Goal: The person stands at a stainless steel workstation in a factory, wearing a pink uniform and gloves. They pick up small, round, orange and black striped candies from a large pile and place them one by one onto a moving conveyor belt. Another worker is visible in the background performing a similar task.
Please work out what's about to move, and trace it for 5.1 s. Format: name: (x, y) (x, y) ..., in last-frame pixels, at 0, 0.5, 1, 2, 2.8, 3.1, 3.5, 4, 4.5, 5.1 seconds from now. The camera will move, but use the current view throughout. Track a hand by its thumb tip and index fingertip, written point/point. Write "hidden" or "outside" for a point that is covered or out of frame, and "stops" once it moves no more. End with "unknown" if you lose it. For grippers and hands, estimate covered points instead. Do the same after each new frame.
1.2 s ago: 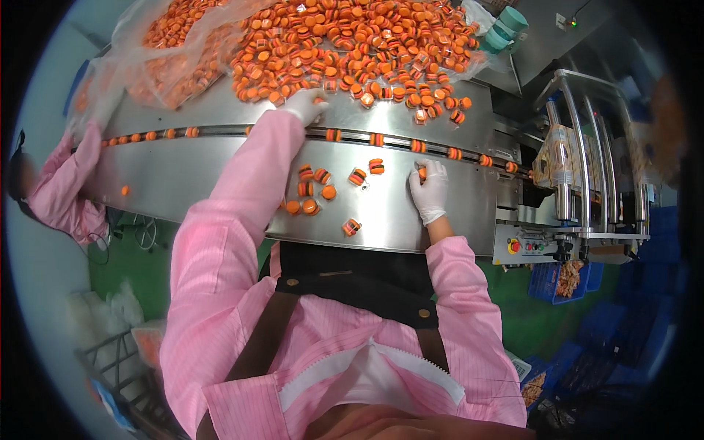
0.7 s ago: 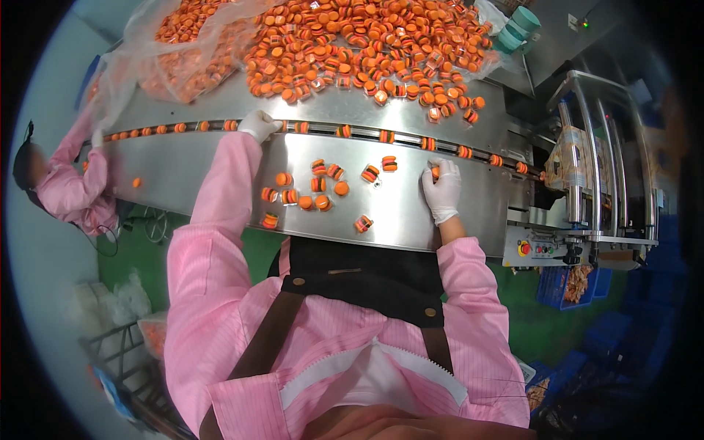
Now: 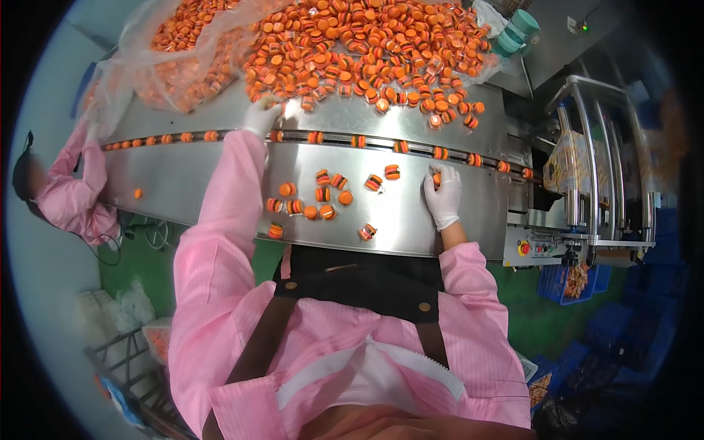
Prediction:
orange striped burger candy: (267, 103) (235, 170) stops
orange striped burger candy: hidden (388, 94) (387, 93) (373, 178) stops
orange striped burger candy: (382, 106) (382, 106) (382, 106) (382, 106) (350, 112) (329, 162) (325, 171) stops
orange striped burger candy: hidden hidden hidden hidden hidden hidden hidden (353, 64) (348, 168) (354, 179)
orange striped burger candy: hidden hidden hidden (356, 92) (356, 92) (356, 92) (356, 92) (356, 92) (356, 92) (367, 105)
left hand: (281, 105)/(282, 102) (231, 168)/(234, 163) stops
right hand: (430, 177)/(433, 169) (427, 183)/(433, 162) (391, 101)/(379, 87) (373, 162)/(379, 155) (355, 120)/(363, 110) (337, 182)/(342, 168) (366, 87)/(356, 72) (365, 76)/(358, 64) (362, 179)/(360, 170) (368, 111)/(366, 102)

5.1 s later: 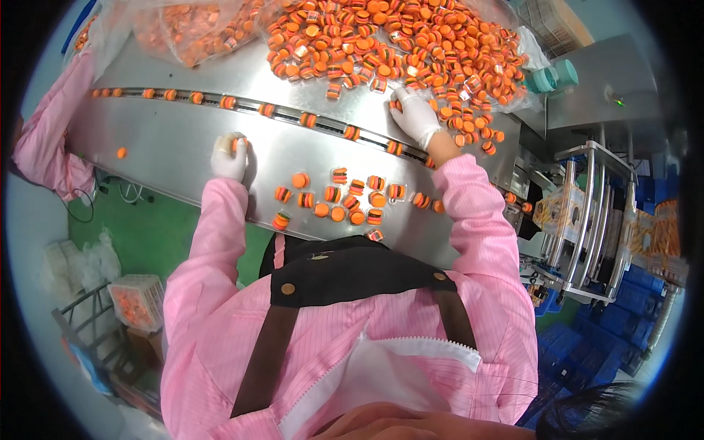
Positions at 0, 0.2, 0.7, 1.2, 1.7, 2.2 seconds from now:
orange striped burger candy: (396, 104) (376, 152) (365, 177) stops
orange striped burger candy: (429, 107) (429, 107) (427, 109) (420, 117) (392, 161) hidden
right hand: (394, 111)/(394, 101) (370, 159)/(375, 151) (419, 116)/(425, 101) (412, 118)/(422, 109) (385, 167)/(385, 153) (440, 121)/(436, 114)

